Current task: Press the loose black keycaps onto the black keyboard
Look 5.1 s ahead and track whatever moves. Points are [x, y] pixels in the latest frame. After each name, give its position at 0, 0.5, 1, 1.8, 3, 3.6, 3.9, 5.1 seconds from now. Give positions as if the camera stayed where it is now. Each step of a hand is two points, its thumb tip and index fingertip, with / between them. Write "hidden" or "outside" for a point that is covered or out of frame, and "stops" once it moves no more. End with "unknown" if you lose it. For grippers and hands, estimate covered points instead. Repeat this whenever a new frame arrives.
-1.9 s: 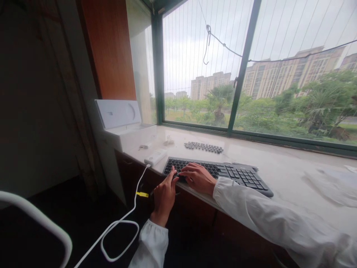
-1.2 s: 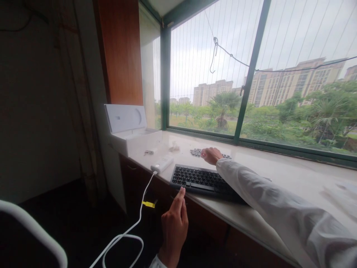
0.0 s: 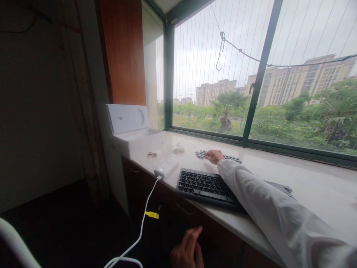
black keycap: [205, 156] [196, 165] [187, 190] [188, 189] [188, 191] [190, 190] stops
left hand: [192, 240]/[202, 228] [182, 219]/[191, 210] [179, 196]/[186, 188] [179, 197]/[186, 189] [181, 198]/[186, 189] [184, 202]/[189, 188] [183, 203]/[189, 190] [185, 208]/[186, 190]
right hand: [205, 157]/[206, 158] [195, 167]/[196, 167] [192, 192]/[188, 189] [192, 193]/[189, 189] [191, 194]/[189, 188] [191, 193]/[191, 190] [192, 193]/[192, 194] [198, 192]/[196, 192]

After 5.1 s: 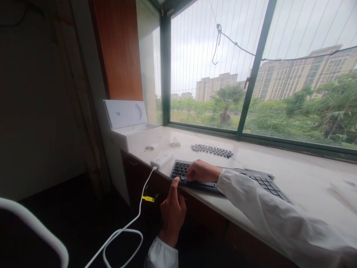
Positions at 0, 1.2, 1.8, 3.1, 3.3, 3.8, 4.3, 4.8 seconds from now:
black keycap: hidden hidden [197, 149] [175, 179] [175, 179] stops
left hand: [177, 194]/[178, 179] [178, 198]/[180, 179] [179, 198]/[180, 180] [171, 190]/[173, 177] [171, 190]/[173, 178] [172, 192]/[177, 176] [174, 187]/[178, 177] [171, 186]/[178, 177]
right hand: [189, 180]/[188, 181] [197, 151]/[198, 150] [197, 150]/[198, 150] [180, 179]/[176, 177] [180, 179]/[177, 177] [178, 181]/[178, 178] [181, 178]/[180, 179] [182, 177]/[181, 181]

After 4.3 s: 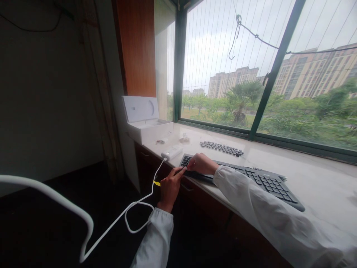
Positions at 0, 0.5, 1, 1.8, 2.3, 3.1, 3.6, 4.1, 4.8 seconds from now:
left hand: [182, 175]/[186, 167] [179, 175]/[186, 168] [182, 175]/[186, 168] [182, 174]/[183, 164] [182, 174]/[182, 165] [182, 174]/[183, 165] [182, 174]/[182, 165] [182, 174]/[182, 165] [178, 192]/[181, 178]
right hand: [188, 169]/[187, 169] [190, 168]/[189, 171] [189, 168]/[187, 169] [195, 170]/[193, 170] [190, 169]/[189, 169] [196, 170]/[194, 170] [189, 167]/[187, 168] [193, 168]/[192, 168] [208, 146]/[209, 145]

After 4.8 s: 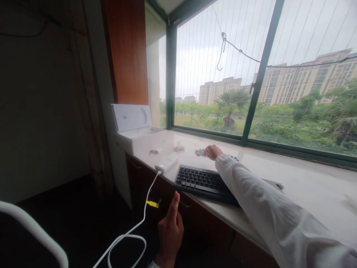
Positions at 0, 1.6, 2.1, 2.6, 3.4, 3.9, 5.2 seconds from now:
black keycap: hidden [197, 153] [194, 151] [178, 182] [176, 184] [177, 181] [178, 180]
right hand: [204, 155]/[205, 154] [199, 155]/[199, 156] [194, 152]/[194, 152] [182, 183]/[180, 179] [180, 185]/[178, 183] [179, 184]/[181, 185] [181, 181]/[182, 184]

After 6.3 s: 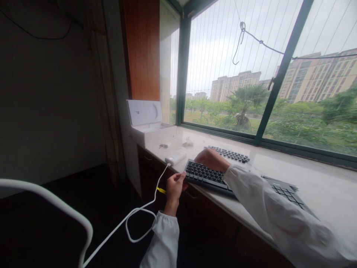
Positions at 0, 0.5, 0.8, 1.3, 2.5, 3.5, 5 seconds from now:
black keycap: hidden hidden hidden hidden [207, 149] [192, 159] [189, 171]
left hand: [185, 172]/[185, 176] [183, 174]/[185, 177] [184, 175]/[185, 176] [184, 175]/[185, 176] [177, 184]/[178, 184] [178, 169]/[180, 168] [186, 168]/[185, 168]
right hand: [198, 162]/[197, 165] [220, 162]/[220, 166] [200, 167]/[196, 169] [193, 171]/[187, 174] [209, 151]/[209, 151] [192, 161]/[195, 162] [192, 173]/[193, 173]

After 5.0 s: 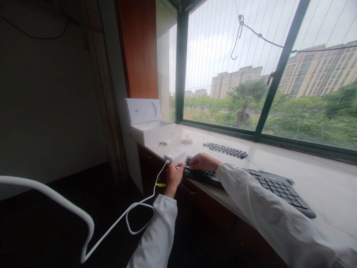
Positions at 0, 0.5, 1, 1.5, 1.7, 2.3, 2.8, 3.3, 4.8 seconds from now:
left hand: [185, 164]/[183, 165] [185, 165]/[184, 165] [185, 165]/[183, 164] [185, 166]/[183, 164] [184, 164]/[182, 165] [186, 172]/[188, 168] [188, 178]/[190, 172] [193, 183]/[197, 177] unknown
right hand: [190, 169]/[191, 169] [189, 170]/[191, 169] [190, 169]/[190, 170] [190, 169]/[190, 169] [192, 166]/[191, 166] [201, 160]/[201, 160] [205, 158]/[205, 159] [209, 157]/[209, 159] [204, 144]/[204, 143]

